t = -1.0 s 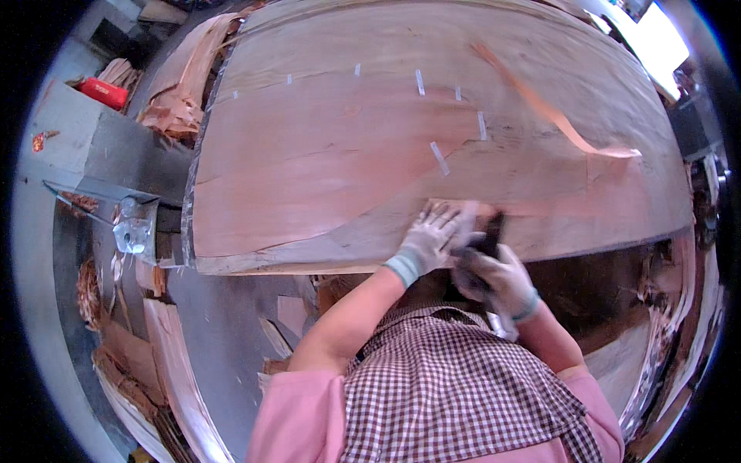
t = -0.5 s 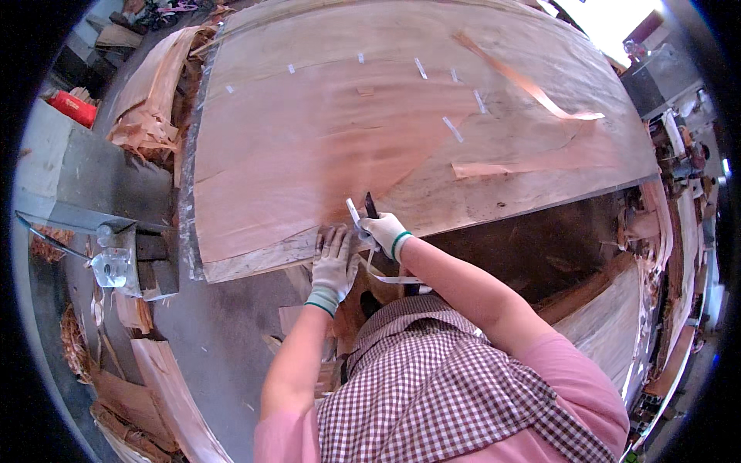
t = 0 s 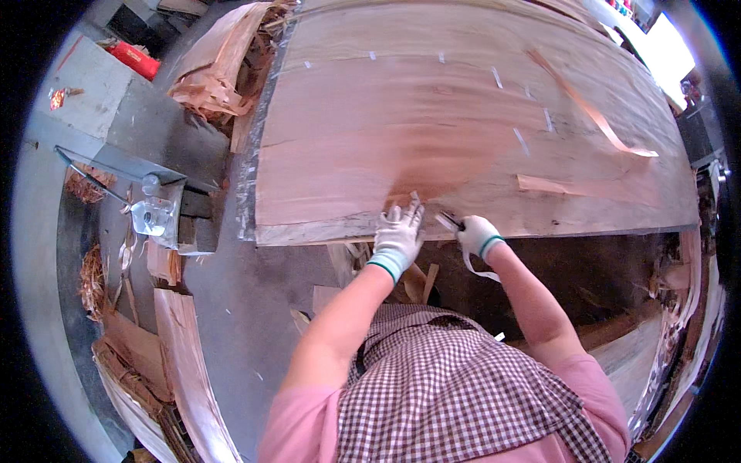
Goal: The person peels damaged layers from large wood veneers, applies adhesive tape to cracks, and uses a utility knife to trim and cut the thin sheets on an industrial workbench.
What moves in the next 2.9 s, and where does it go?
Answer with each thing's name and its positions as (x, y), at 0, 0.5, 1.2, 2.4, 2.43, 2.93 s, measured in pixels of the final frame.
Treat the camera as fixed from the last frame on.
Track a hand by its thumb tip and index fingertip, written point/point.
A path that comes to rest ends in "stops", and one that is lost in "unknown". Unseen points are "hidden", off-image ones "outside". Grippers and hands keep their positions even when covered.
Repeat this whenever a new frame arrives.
black utility knife: (453, 222) (311, 233) (301, 239) (348, 139) (350, 141) (445, 184)
long white tape strip: (472, 266) (320, 273) (312, 276) (342, 177) (345, 181) (396, 160)
left hand: (421, 233)/(420, 205) (284, 265)/(282, 243) (279, 256)/(280, 231) (314, 147)/(319, 148) (323, 146)/(328, 148) (373, 146)/(387, 137)
right hand: (453, 233)/(462, 232) (303, 248)/(304, 239) (308, 247)/(310, 245) (337, 146)/(340, 153) (339, 147)/(342, 154) (433, 199)/(426, 181)

